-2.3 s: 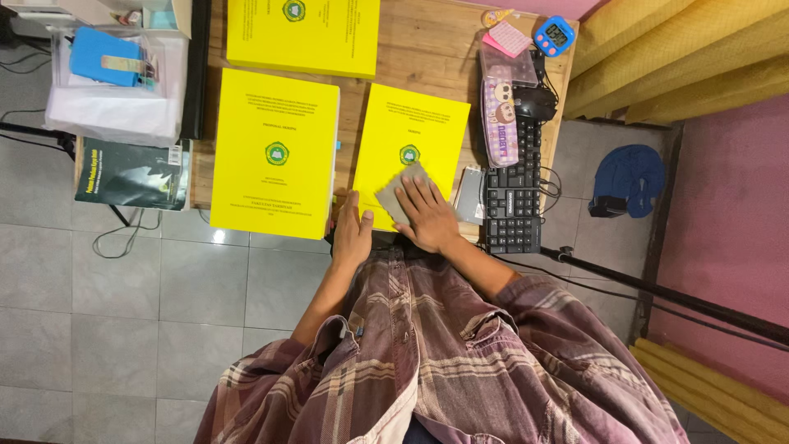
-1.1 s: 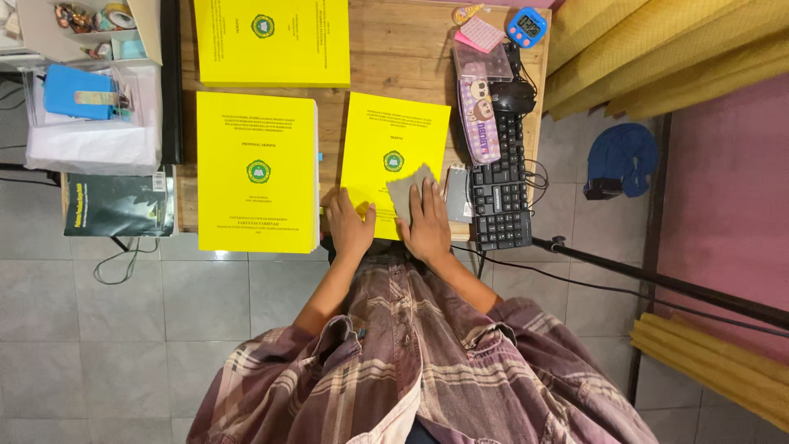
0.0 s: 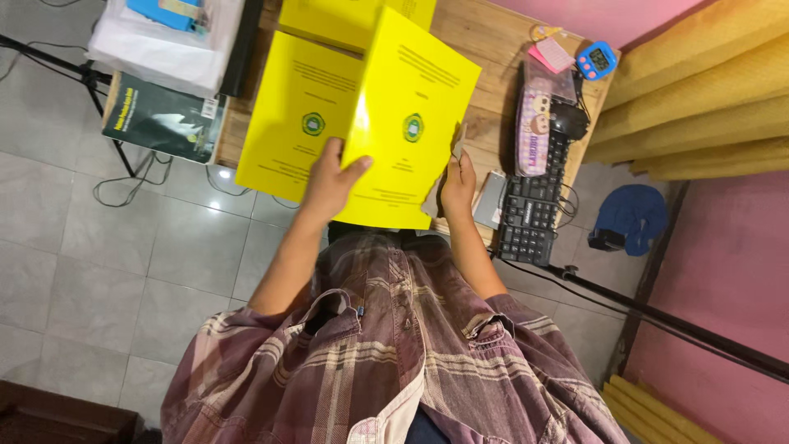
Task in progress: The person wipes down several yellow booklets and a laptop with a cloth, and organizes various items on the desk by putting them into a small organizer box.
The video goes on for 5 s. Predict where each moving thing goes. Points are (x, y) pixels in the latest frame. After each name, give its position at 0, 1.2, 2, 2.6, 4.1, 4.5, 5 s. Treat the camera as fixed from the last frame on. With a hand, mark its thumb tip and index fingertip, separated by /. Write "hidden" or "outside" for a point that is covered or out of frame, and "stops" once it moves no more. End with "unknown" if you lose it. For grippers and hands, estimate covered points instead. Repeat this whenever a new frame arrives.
gray cloth: (446, 173) (434, 171) (435, 179) (435, 179) (515, 261) (457, 207) (462, 137)
yellow booklet: (409, 125) (322, 138) (332, 128) (328, 143) stops
thick yellow booklet: (345, 15) (345, 15) outside (433, 34) (465, 177) (469, 178) (462, 175)
left hand: (369, 158)/(356, 141) (314, 164)/(296, 127) (342, 177)/(330, 128) (390, 180)/(390, 166) (408, 204)/(410, 194) (406, 222)/(401, 199) (390, 207)/(396, 199)
right hand: (452, 161)/(452, 148) (434, 163)/(449, 157) (429, 49)/(426, 59) (466, 97)/(459, 92) (531, 258)/(531, 262) (445, 231)/(453, 221) (431, 160)/(435, 125)

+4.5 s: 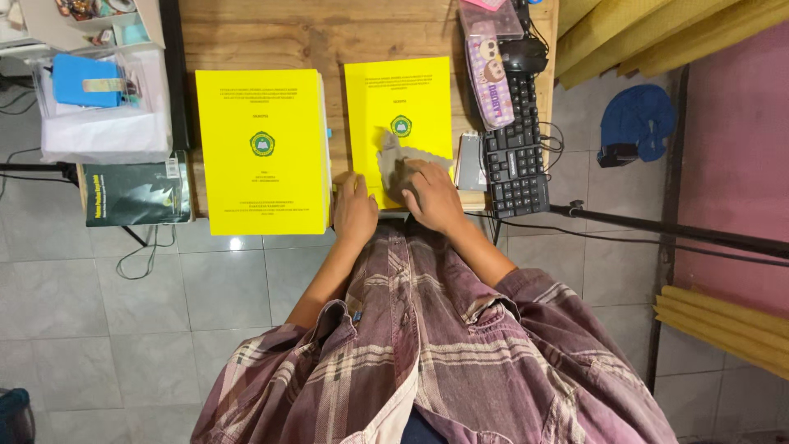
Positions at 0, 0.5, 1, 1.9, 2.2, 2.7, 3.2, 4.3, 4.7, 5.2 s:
gray cloth: (407, 165) (397, 95) (383, 157) (417, 146) (388, 183) (407, 134) (409, 70) (430, 153) (464, 146) (464, 146)
thick yellow booklet: (399, 130) (400, 132) (396, 118) (403, 122) (409, 128) (402, 124) (403, 128) (400, 118) (325, 128) (328, 135)
left hand: (372, 199)/(360, 177) (352, 189)/(360, 180) (333, 189)/(343, 179) (336, 181)/(351, 180) (332, 177)/(347, 176) (332, 183)/(349, 180) (358, 188)/(360, 189) (385, 160)/(368, 163) (305, 184)/(292, 176) (299, 171)/(288, 167)
right hand: (406, 194)/(410, 181) (378, 129)/(369, 93) (369, 194)/(347, 174) (399, 170)/(408, 135) (377, 208)/(359, 182) (388, 173)/(388, 129) (385, 89)/(397, 52) (427, 159)/(434, 136) (409, 148)/(410, 125) (385, 151)/(391, 121)

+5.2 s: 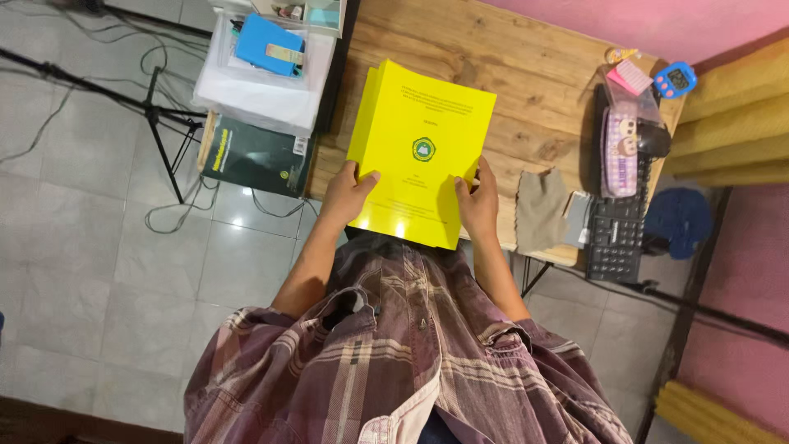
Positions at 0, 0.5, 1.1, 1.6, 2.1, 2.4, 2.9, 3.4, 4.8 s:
thick yellow booklet: (423, 152) (406, 149) (388, 191) stops
gray compartment organizer box: (284, 12) (284, 12) (284, 12) outside outside outside (534, 192) (514, 226) (518, 230)
clear box with blue wallet: (270, 48) (270, 48) (270, 48) outside outside (314, 31) (441, 180) (457, 228) (444, 217)
left hand: (376, 175)/(363, 167) (370, 167)/(348, 141) (309, 122)/(294, 112) (258, 56)/(252, 62) (244, 33)/(258, 42) (286, 41)/(302, 56) (406, 134)/(410, 136) (429, 181)/(419, 172) (419, 180)/(407, 145)
right hand: (459, 179)/(473, 153) (463, 173)/(485, 158) (397, 54)/(409, 33) outside outside (460, 15)/(459, 20) (534, 236)/(524, 235) (496, 261)/(494, 259) (459, 265)/(466, 245)

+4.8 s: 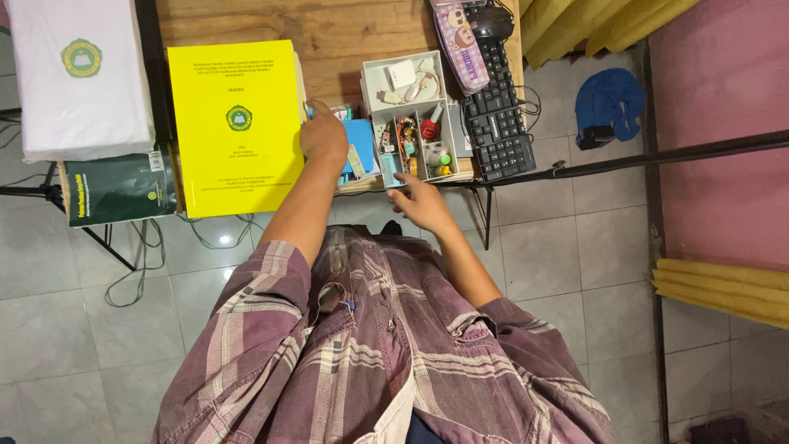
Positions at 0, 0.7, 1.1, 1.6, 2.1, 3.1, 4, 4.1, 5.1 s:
gray compartment organizer box: (409, 118) (427, 114) stops
clear box with blue wallet: (354, 148) (345, 133) stops
white papers in plastic wrap: (81, 59) (81, 59) (137, 61) (173, 60) (166, 62) (287, 139) (303, 145) (303, 144) (330, 164)
left hand: (331, 132)/(304, 100) (179, 136)/(184, 136) (123, 141)/(95, 141) (156, 114)/(135, 121) (165, 116)/(159, 127) (254, 171)/(236, 168) (248, 178)/(276, 179) (250, 182)/(277, 182) (149, 150)/(145, 147)
right hand: (389, 193)/(395, 174) (368, 150)/(360, 146) (255, 154)/(256, 140) (234, 113)/(254, 100) (208, 100)/(219, 92) (348, 189)/(368, 185) (357, 171)/(350, 174) (358, 174)/(350, 177) (231, 134)/(245, 110)

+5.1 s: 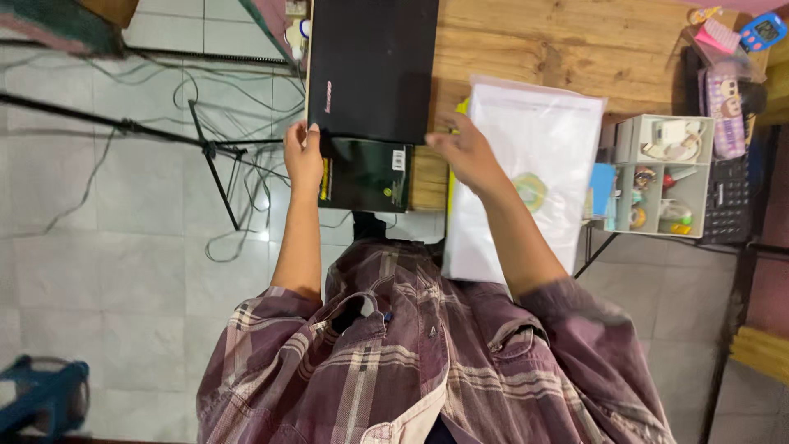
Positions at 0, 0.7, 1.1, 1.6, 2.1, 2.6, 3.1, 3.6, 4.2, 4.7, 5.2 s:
black Lenovo laptop: (371, 59) (363, 33) (359, 35) (363, 38) (363, 60) (526, 147) (668, 119) outside outside outside outside
left hand: (314, 127)/(304, 120) (335, 99)/(311, 89) (327, 87)/(312, 93) (312, 67)/(305, 81) (307, 120)/(309, 115) (424, 194)/(418, 173) (596, 199)/(582, 179) (636, 118)/(620, 111) (660, 50)/(634, 57) (631, 38)/(613, 52) (622, 40)/(607, 54)
right hand: (431, 138)/(440, 112) (403, 94)/(436, 79) (411, 88)/(428, 87) (411, 79)/(423, 82) (424, 91)/(450, 89) (569, 133)/(573, 128) (726, 92)/(722, 96) outside outside outside outside

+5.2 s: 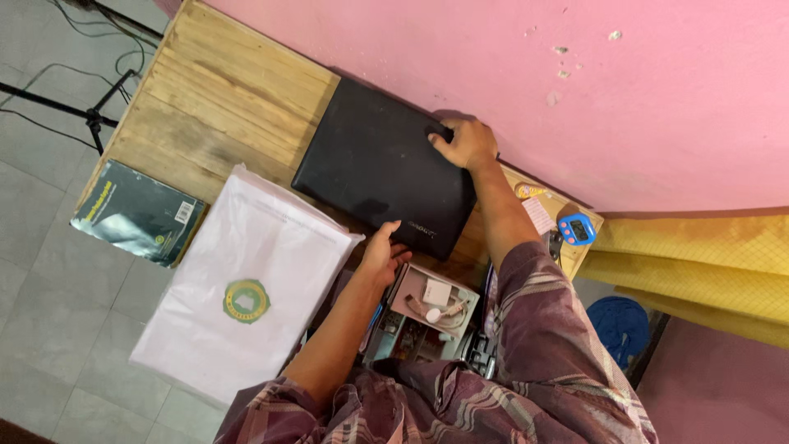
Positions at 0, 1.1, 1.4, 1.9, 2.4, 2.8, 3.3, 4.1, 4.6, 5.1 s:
white papers in plastic wrap: (247, 294) (247, 294) (247, 294) (247, 294) (247, 294) (321, 258) (339, 259) (318, 265) (276, 159) (294, 121)
black Lenovo laptop: (386, 166) (389, 165) (389, 167) (372, 159) (404, 185) stops
left hand: (396, 222)/(399, 223) (396, 215)/(391, 226) (392, 211)/(386, 223) (382, 206)/(383, 213) (376, 310)/(385, 296) (230, 259)/(235, 243) (269, 277)/(285, 265) (241, 289)/(267, 279) (195, 187)/(223, 184) (222, 138)/(249, 138)
right hand: (433, 140)/(440, 130) (421, 140)/(437, 121) (425, 140)/(438, 119) (433, 157)/(440, 130) (436, 290)/(431, 286) (345, 311)/(357, 295) (363, 315)/(372, 290) (356, 313)/(359, 307) (304, 220)/(309, 211) (321, 182)/(333, 170)

